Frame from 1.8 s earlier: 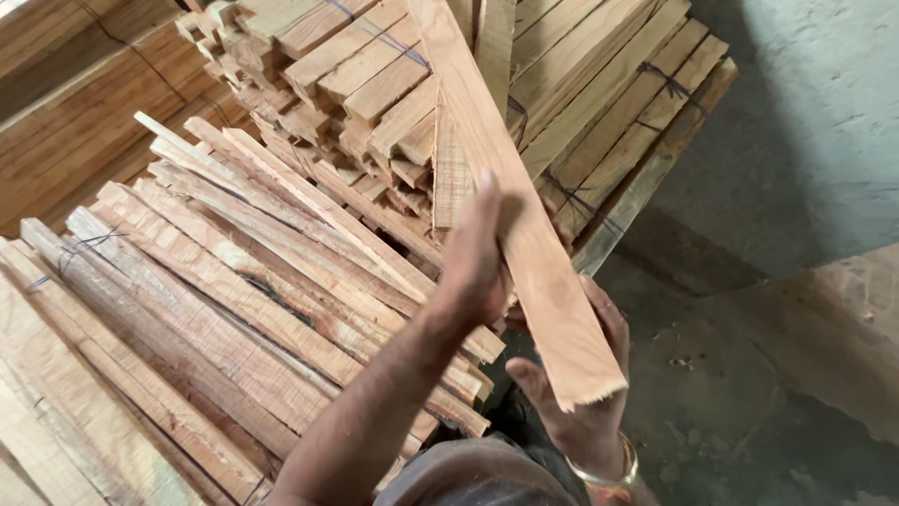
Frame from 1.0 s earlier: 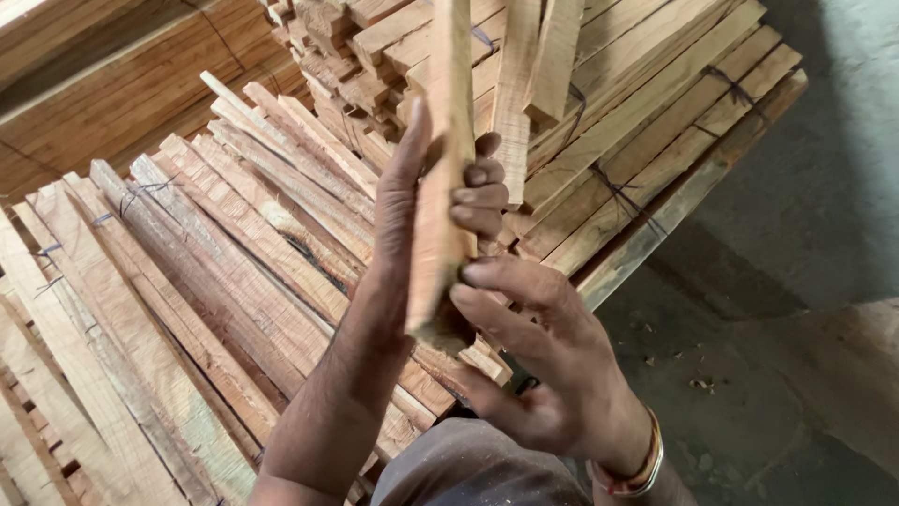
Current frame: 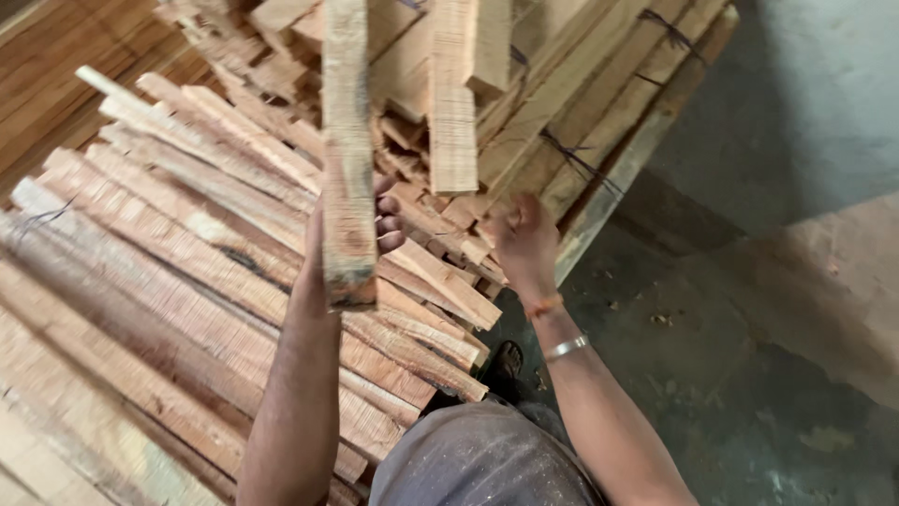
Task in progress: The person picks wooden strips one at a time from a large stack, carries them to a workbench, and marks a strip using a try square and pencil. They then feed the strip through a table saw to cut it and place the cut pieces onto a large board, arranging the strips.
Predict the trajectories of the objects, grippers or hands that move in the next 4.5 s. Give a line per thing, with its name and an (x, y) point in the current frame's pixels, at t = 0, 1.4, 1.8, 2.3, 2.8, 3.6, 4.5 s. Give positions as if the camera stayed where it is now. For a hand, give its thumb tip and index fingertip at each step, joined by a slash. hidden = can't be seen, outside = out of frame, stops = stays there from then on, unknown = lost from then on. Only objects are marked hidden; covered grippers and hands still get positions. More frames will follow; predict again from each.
wooden strip with dark knotted end: (347, 134) (343, 99) stops
pale wooden strip: hidden (677, 101) (643, 114) (673, 142) (755, 184) (723, 208) (704, 128)
reddish wooden strip: hidden hidden hidden (584, 162) (584, 162) (584, 162) (597, 141)
left hand: (339, 173)/(386, 184) (476, 239)/(463, 240) (454, 235)/(443, 232) (448, 218)/(451, 225) (442, 218)/(446, 227) (505, 274)/(507, 293) (506, 229)/(502, 234)
right hand: (495, 215)/(509, 195) (680, 170)/(628, 161) (624, 199)/(581, 184) (667, 238)/(653, 215) (746, 261)/(740, 230) (716, 273)/(711, 243) (666, 245)/(672, 212)

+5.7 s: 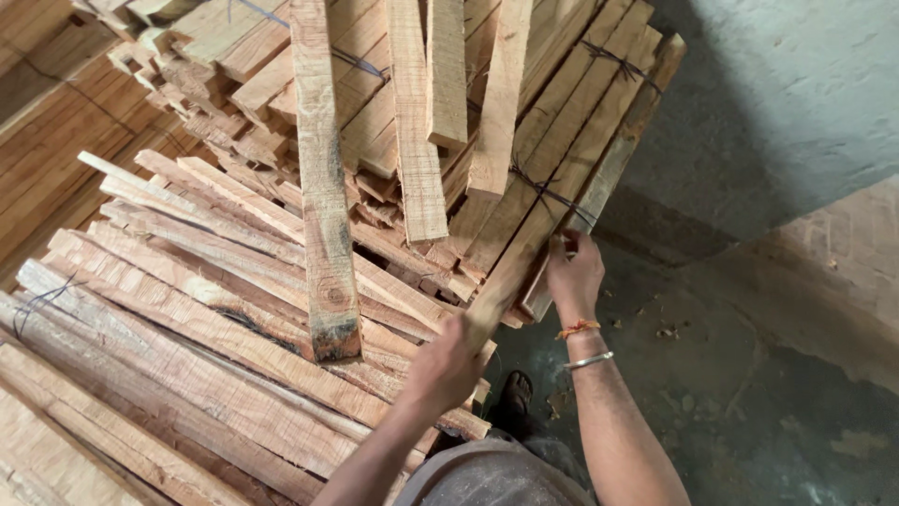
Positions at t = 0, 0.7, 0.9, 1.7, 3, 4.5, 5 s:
reddish wooden strip: (555, 204) (444, 360) (386, 425) (277, 427) (482, 146) stops
left hand: (480, 352)/(463, 330) (412, 417)/(407, 392) outside/(323, 434) (269, 415)/(283, 368) (502, 293)/(500, 304) (516, 297)/(498, 271) (516, 289)/(511, 268)
right hand: (556, 237)/(565, 230) (512, 269)/(506, 244) (493, 318)/(460, 288) (457, 377)/(443, 342) (549, 313)/(546, 332) (557, 298)/(552, 310) (562, 297)/(559, 307)

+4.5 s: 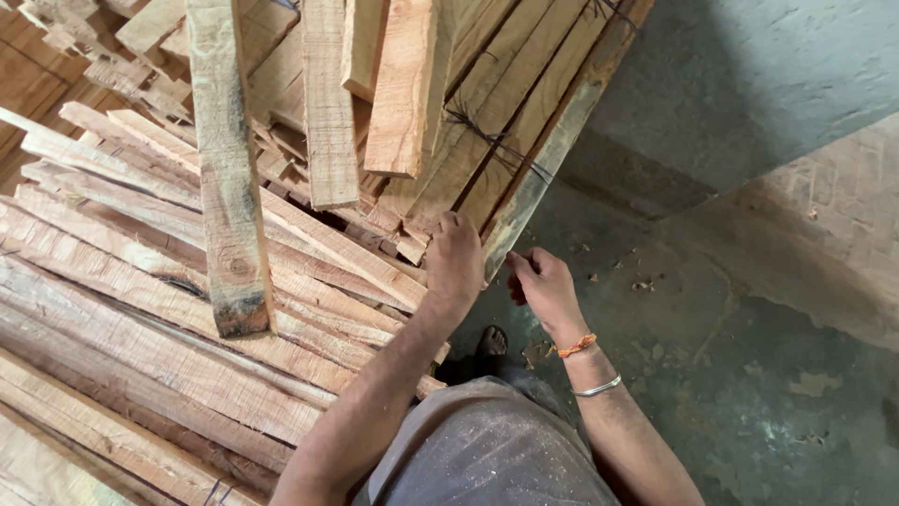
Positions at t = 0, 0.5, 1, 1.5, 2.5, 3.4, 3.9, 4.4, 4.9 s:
wooden strip with dark knotted end: (225, 141) (225, 141) (225, 141) (225, 141) (225, 141) (225, 141) (236, 93) (278, 117) (253, 104)
wooden strip with split end: (531, 119) (521, 131) (526, 136) (541, 102) (469, 223) (2, 483) (432, 154) (466, 157) (456, 145)
left hand: (474, 254)/(456, 228) (471, 247)/(467, 225) (474, 245)/(461, 221) (453, 222)/(453, 195) (438, 306)/(426, 281) outside (313, 212)/(288, 151) (351, 236)/(299, 159) (301, 239)/(278, 197)
right hand: (513, 255)/(508, 268) (519, 254)/(516, 265) (487, 245)/(492, 214) (480, 223)/(487, 193) (364, 426)/(379, 420) (257, 410)/(276, 362) (436, 268)/(437, 253) (458, 177)/(431, 210) (445, 139)/(426, 166)

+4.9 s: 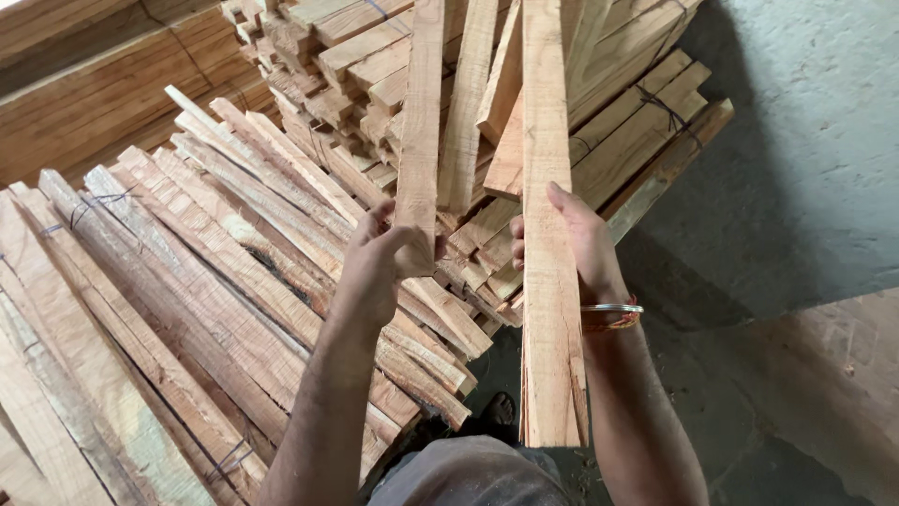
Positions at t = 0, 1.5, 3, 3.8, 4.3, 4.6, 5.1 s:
wooden strip with dark knotted end: (420, 126) (457, 149) (797, 177) outside outside outside hidden
wooden strip with split end: (548, 197) (531, 126) (800, 152) outside outside outside hidden
left hand: (417, 233)/(399, 201) (438, 203)/(480, 215) outside outside outside outside unknown
right hand: (553, 184)/(526, 203) (563, 91)/(502, 123) (817, 401)/(825, 362) outside outside outside outside

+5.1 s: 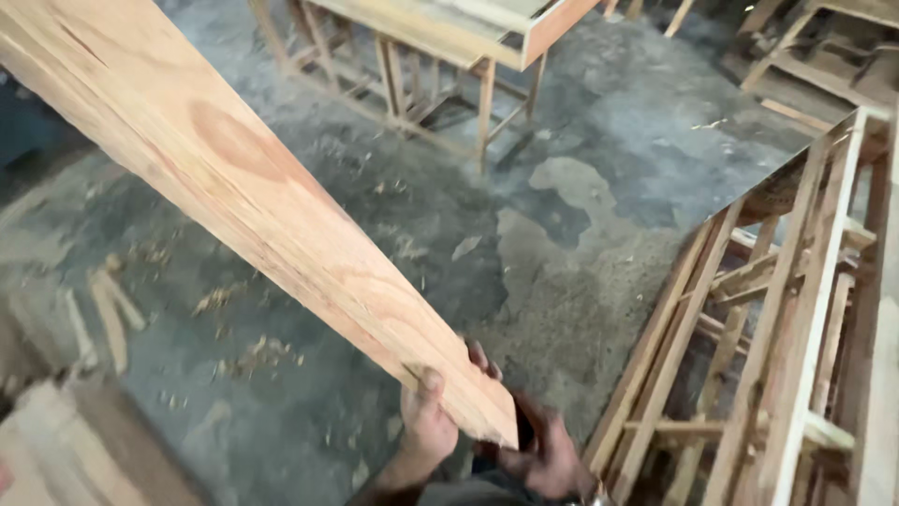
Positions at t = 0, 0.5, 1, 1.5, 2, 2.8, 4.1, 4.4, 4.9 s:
wooden strip with dark knotted end: (239, 232) (421, 5) outside outside outside outside outside outside outside
wooden strip with split end: (274, 190) outside outside outside outside outside outside outside outside
wooden frame with plywood sides: (478, 21) (478, 21) (478, 21) (478, 21) (478, 21) (478, 21) (478, 21) outside outside
left hand: (431, 380)/(461, 344) (519, 134)/(535, 134) (574, 20)/(585, 25) outside outside outside outside outside outside
right hand: (486, 447)/(488, 396) (535, 225)/(541, 202) (576, 100)/(586, 87) (627, 30)/(636, 20) outside outside outside outside outside

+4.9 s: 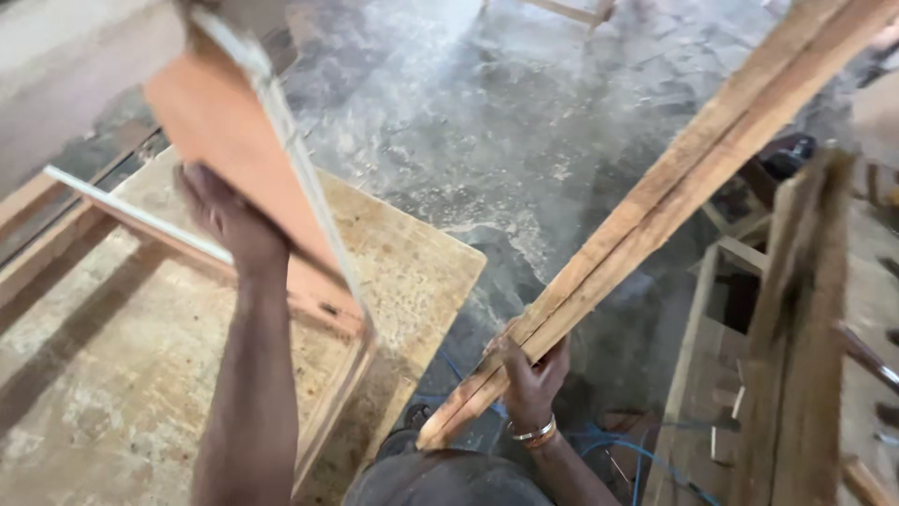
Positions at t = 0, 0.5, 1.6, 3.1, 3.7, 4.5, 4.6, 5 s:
wooden strip with dark knotted end: (653, 190) (540, 145) (368, 345) (368, 345) (368, 345) (368, 345) (368, 345) hidden
wooden strip with split end: (671, 214) (556, 155) (400, 357) (400, 357) (400, 357) (400, 357) (400, 357) hidden
wooden frame with plywood sides: (211, 274) (219, 249) (281, 398) (281, 398) (281, 398) hidden hidden hidden
left hand: (194, 175)/(201, 151) (246, 157)/(192, 148) (382, 398)/(361, 368) (424, 355)/(401, 346) (464, 296)/(453, 277) (671, 467)/(680, 462) (697, 482)/(705, 477) outside
right hand: (508, 346)/(533, 322) (486, 290)/(501, 272) (425, 387)/(425, 386) (500, 278)/(505, 286) (637, 453)/(640, 449) outside outside outside

